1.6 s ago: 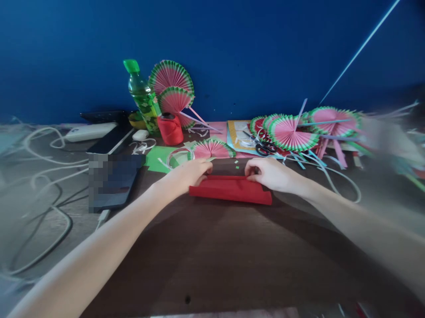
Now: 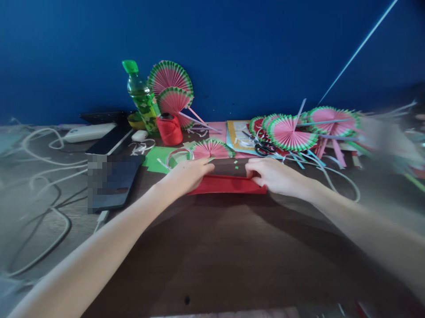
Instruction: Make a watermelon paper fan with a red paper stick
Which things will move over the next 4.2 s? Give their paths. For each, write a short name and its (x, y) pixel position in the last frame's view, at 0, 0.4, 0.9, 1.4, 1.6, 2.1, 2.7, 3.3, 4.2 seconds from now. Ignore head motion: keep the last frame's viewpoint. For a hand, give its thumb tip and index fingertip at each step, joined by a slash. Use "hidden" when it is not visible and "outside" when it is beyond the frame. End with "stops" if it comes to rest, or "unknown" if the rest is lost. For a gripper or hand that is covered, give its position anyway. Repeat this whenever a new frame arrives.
left hand: (201, 171)/(206, 175) (202, 174)/(205, 176) (201, 172)/(203, 172) (200, 175)/(200, 180) (199, 176)/(202, 177) (206, 177)/(206, 177) (206, 178)/(207, 184) (208, 179)/(210, 180) (207, 181)/(211, 181)
right hand: (259, 177)/(252, 183) (255, 180)/(251, 182) (256, 172)/(252, 176) (257, 176)/(254, 182) (252, 178)/(252, 180) (244, 177)/(242, 176) (247, 180)/(246, 186) (244, 180)/(246, 183) (244, 184)/(245, 182)

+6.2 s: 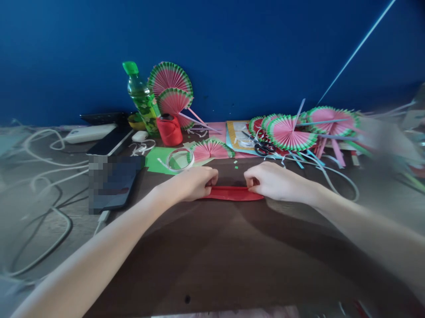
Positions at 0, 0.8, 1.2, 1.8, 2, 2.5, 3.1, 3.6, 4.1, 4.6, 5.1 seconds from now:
red paper folded into a stick: (228, 193) (228, 193) (228, 189) (228, 190) (228, 191) (227, 191) (228, 193) (225, 194) (223, 186) (221, 185) (219, 185)
left hand: (204, 187)/(210, 188) (206, 188)/(211, 187) (205, 186)/(211, 187) (209, 190)/(212, 192) (207, 187)/(212, 191) (203, 189)/(210, 190) (208, 193)/(211, 195) (217, 201)/(222, 202) (226, 209)/(223, 187) (222, 209)/(217, 184) (194, 204)/(199, 186)
right hand: (259, 186)/(255, 192) (253, 190)/(250, 190) (253, 183)/(249, 187) (249, 189)/(251, 190) (248, 190)/(249, 188) (252, 189)/(250, 191) (249, 197)/(251, 194) (237, 190)/(246, 190) (232, 197)/(224, 187) (235, 194)/(224, 186) (256, 189)/(240, 182)

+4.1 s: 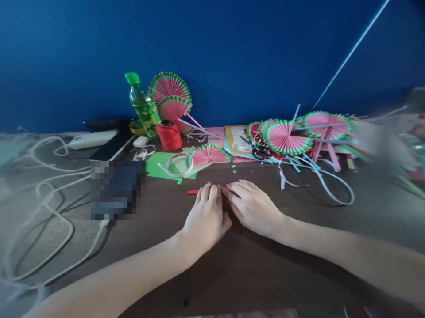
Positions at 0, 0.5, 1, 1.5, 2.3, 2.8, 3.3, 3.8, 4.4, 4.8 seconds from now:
red paper folded into a stick: (222, 191) (220, 189) (218, 190) (210, 188) (207, 137) hidden hidden hidden hidden hidden
red square paper sheet: hidden hidden hidden hidden hidden hidden hidden hidden (262, 123) (243, 72)
yellow-edged pack of colored paper: (240, 141) (240, 141) (240, 141) (240, 141) (240, 141) (240, 141) (240, 141) (240, 141) (239, 142) (237, 127)
left hand: (225, 213)/(221, 191) (221, 213)/(216, 189) (193, 209)/(199, 190) (189, 206)/(180, 183) (186, 204)/(178, 183) (186, 204)/(178, 184) (186, 203)/(179, 183) (186, 204)/(178, 184) (186, 203)/(178, 184) (178, 196)/(175, 170)
right hand: (231, 202)/(223, 192) (233, 198)/(223, 191) (253, 193)/(238, 186) (245, 188)/(241, 194) (231, 135)/(220, 136) (254, 152)/(253, 144) (266, 144)/(258, 151) (265, 139)/(265, 143) (275, 96)/(280, 99) (258, 85)/(259, 91)

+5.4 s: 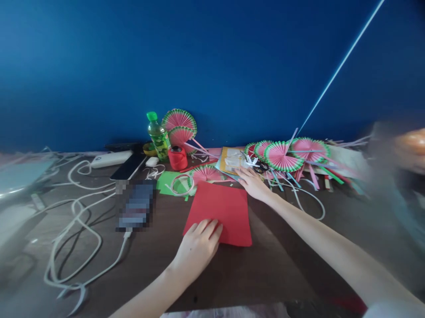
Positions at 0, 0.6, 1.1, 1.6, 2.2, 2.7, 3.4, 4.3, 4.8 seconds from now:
red square paper sheet: (220, 212) (228, 217) (228, 220) (231, 225) (230, 228) stops
left hand: (216, 238)/(222, 227) (207, 211)/(214, 209) (204, 192)/(207, 190) (207, 197)/(209, 194) (205, 194)/(208, 197) (206, 197)/(213, 192) (211, 198)/(210, 198) (207, 202)/(211, 197) (202, 208)/(213, 198)
right hand: (240, 178)/(234, 170) (241, 181)/(236, 182) (236, 195)/(233, 191) (235, 196)/(232, 191) (233, 194)/(230, 196) (235, 193)/(225, 194) (239, 196)/(226, 198) (245, 200)/(232, 198) (254, 199)/(242, 198)

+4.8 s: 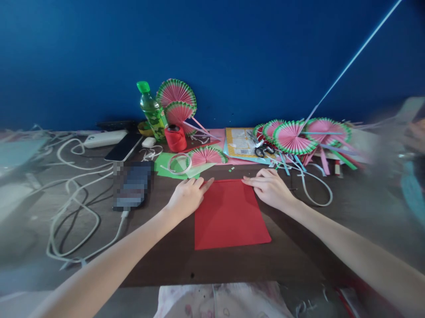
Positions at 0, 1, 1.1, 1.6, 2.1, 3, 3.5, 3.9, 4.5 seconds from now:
left hand: (199, 191)/(211, 180) (208, 182)/(207, 182) (209, 180)/(207, 182) (208, 184)/(208, 183) (205, 181)/(211, 180) (207, 178)/(214, 179) (210, 181)/(212, 185) (205, 185)/(213, 181) (202, 186)/(208, 182)
right hand: (255, 183)/(242, 181) (247, 180)/(245, 181) (241, 177)/(242, 179) (234, 182)/(234, 182) (234, 182)/(233, 182) (238, 180)/(226, 179) (238, 184)/(226, 181) (242, 189)/(228, 182) (246, 182)/(238, 180)

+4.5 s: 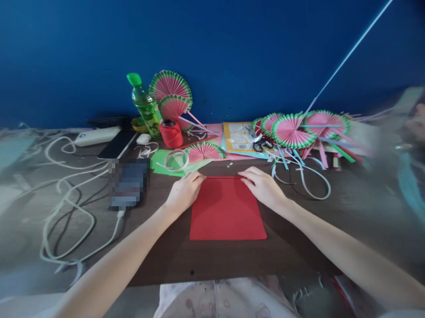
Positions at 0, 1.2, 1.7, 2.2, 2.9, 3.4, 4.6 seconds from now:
left hand: (199, 183)/(205, 179) (210, 180)/(209, 178) (201, 179)/(208, 179) (200, 176)/(208, 177) (203, 176)/(206, 176) stops
right hand: (244, 178)/(236, 176) (234, 179)/(233, 177) (236, 176)/(233, 177) (238, 173)/(227, 175) (238, 176)/(228, 181) (235, 178)/(232, 178) (237, 179)/(248, 178)

